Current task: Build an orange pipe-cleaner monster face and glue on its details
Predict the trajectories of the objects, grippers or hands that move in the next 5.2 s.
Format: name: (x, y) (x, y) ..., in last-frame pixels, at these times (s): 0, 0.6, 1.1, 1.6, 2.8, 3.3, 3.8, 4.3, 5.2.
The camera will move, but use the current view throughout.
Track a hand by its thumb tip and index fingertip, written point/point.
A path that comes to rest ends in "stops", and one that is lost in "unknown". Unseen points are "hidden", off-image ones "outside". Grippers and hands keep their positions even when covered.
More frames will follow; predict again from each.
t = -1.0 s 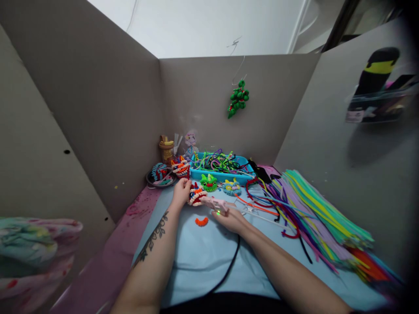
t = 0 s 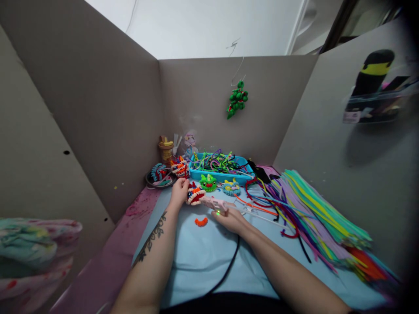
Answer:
orange pipe-cleaner monster face with red stem: (195, 196) (194, 196) (195, 196) (195, 196) (195, 197) (194, 197) (194, 197) (182, 184) (180, 171)
pink hot glue gun: (218, 207) (218, 206) (218, 206) (219, 206) (219, 205) (219, 204) (223, 203) (221, 200) (157, 207)
left hand: (189, 180)/(189, 184) (189, 180)/(189, 184) (189, 180)/(189, 184) (189, 180)/(189, 184) (189, 180)/(189, 184) (189, 180)/(189, 184) (189, 180)/(189, 184) (173, 171)/(174, 175) (179, 151)/(177, 154)
right hand: (214, 213)/(206, 202) (214, 213)/(206, 202) (215, 212)/(206, 200) (215, 211)/(206, 199) (215, 211)/(207, 198) (215, 211)/(207, 199) (215, 209)/(217, 213) (222, 204)/(211, 202) (181, 202)/(178, 204)

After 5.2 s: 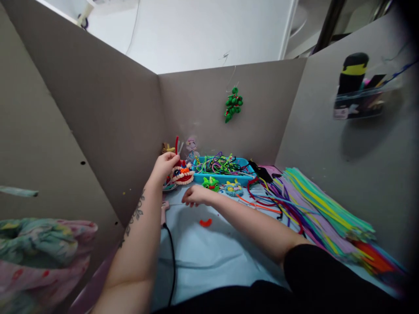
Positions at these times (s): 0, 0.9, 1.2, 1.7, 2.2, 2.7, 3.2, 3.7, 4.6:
orange pipe-cleaner monster face with red stem: (183, 175) (202, 203) (205, 206) (206, 206) (206, 206) (205, 205) (203, 205) stops
small curved orange pipe-cleaner piece: (206, 223) (212, 210) (209, 211) (210, 211) (208, 211) (205, 211) stops
left hand: (180, 156)/(179, 160) (198, 185)/(197, 189) (202, 187)/(201, 191) (204, 187)/(203, 192) (204, 187)/(203, 192) (202, 188)/(200, 191) (203, 209)/(197, 189) (205, 211)/(193, 187) (201, 208)/(195, 191)
right hand: (185, 205)/(182, 206) (218, 213)/(213, 210) (216, 213)/(210, 210) (215, 213)/(209, 210) (215, 213)/(210, 212) (222, 205)/(219, 206) (213, 208)/(211, 207) (211, 208)/(209, 207) (205, 211)/(204, 209)

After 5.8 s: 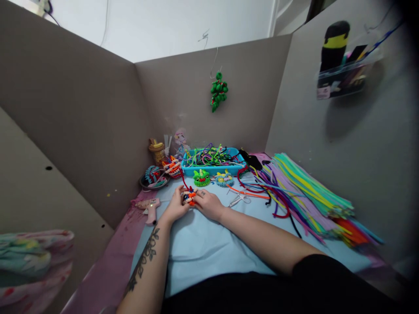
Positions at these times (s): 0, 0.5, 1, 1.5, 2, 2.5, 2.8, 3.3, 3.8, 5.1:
right hand: (194, 204)/(194, 201) (199, 202)/(196, 200) (197, 201)/(197, 199) (196, 204)/(194, 200) (192, 205)/(192, 202) (193, 202)/(194, 199) (194, 203)/(195, 199) (195, 203)/(194, 203) (202, 200)/(200, 200) (198, 199)/(197, 198)

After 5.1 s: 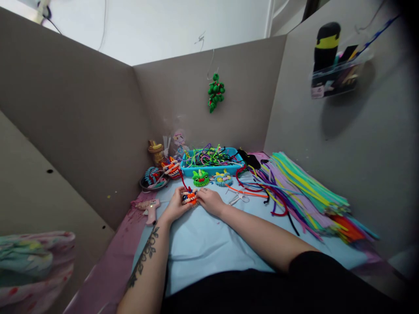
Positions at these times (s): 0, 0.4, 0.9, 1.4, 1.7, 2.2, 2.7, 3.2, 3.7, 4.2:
left hand: (194, 203)/(188, 189) (192, 205)/(184, 188) (191, 202)/(186, 189) (191, 201)/(187, 190) (191, 201)/(186, 190) (191, 200)/(187, 189) (189, 205)/(181, 183) (191, 206)/(180, 182) (191, 205)/(181, 183) (193, 207)/(183, 183)
right hand: (198, 199)/(196, 198) (196, 204)/(194, 201) (191, 206)/(191, 204) (191, 207)/(188, 205) (192, 206)/(190, 204) (193, 205)/(192, 200) (204, 198)/(197, 191) (200, 204)/(193, 204) (196, 204)/(193, 203) (194, 204)/(192, 203)

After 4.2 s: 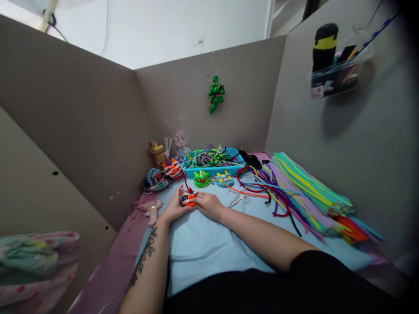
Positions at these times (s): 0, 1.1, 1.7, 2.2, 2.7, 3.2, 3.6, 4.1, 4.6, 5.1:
right hand: (195, 205)/(193, 204) (196, 204)/(194, 188) (198, 203)/(194, 188) (192, 208)/(191, 190) (198, 203)/(194, 194) (199, 206)/(196, 206) (199, 206)/(196, 205) (198, 205)/(191, 192) (199, 206)/(194, 206) (195, 208)/(191, 202)

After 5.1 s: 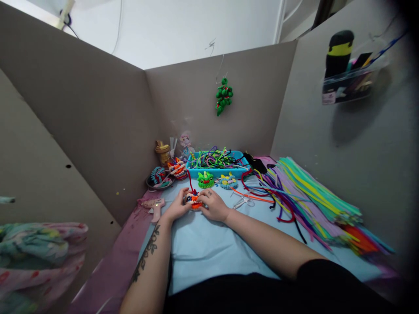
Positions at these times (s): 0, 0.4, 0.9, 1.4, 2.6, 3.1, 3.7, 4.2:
left hand: (194, 203)/(191, 190) (195, 209)/(192, 190) (197, 208)/(191, 188) (187, 197)/(186, 188) (187, 198)/(190, 197) (181, 195)/(186, 192) (187, 200)/(190, 196) (183, 195)/(186, 191)
right hand: (199, 207)/(196, 201) (196, 207)/(195, 192) (198, 208)/(198, 189) (209, 196)/(203, 190) (201, 194)/(199, 195) (206, 190)/(203, 189) (189, 185)/(191, 187) (194, 178)/(196, 181)

